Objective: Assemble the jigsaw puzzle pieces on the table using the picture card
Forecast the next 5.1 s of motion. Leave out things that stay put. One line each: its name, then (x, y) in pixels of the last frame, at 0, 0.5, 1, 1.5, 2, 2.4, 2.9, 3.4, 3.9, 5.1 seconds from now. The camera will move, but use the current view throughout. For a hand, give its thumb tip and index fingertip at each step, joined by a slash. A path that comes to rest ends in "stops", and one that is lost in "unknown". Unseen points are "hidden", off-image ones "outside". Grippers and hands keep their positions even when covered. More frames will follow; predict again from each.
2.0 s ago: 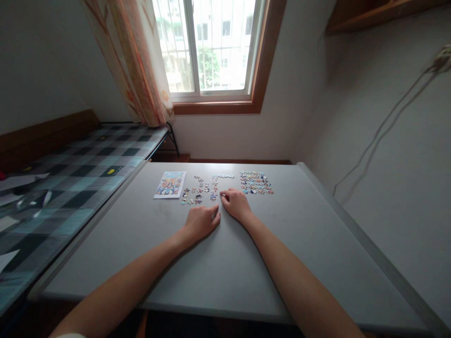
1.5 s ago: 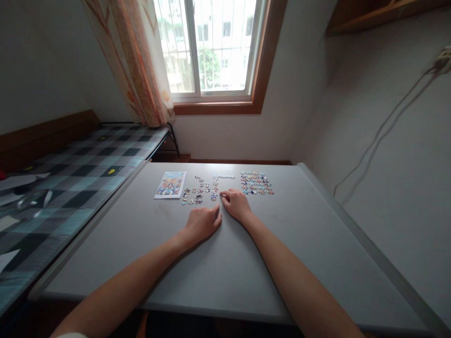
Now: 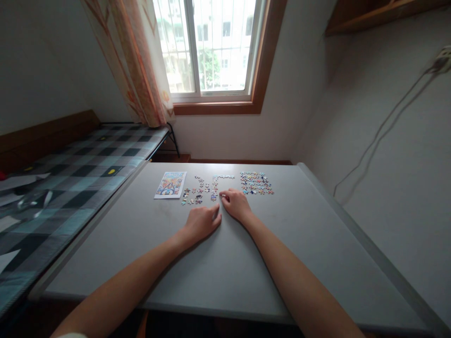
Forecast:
small jigsaw puzzle piece: (197, 177) (197, 177) (197, 177) (197, 177) (197, 176) (197, 176) (201, 178) (209, 195) stops
left hand: (220, 215)/(219, 208) (217, 209)/(217, 207) (195, 187)/(194, 180) (195, 177)/(197, 172) (196, 177)/(196, 176) (197, 178)/(195, 177) (201, 179)/(201, 177) (209, 196)/(205, 196) (208, 198)/(206, 200) (208, 201)/(207, 197)
right hand: (224, 198)/(219, 195) (224, 198)/(219, 196) (224, 197)/(219, 196) (224, 197)/(219, 192) (223, 197)/(219, 190) (221, 196)/(219, 190) (220, 196)/(218, 191) (214, 196)/(213, 199) stops

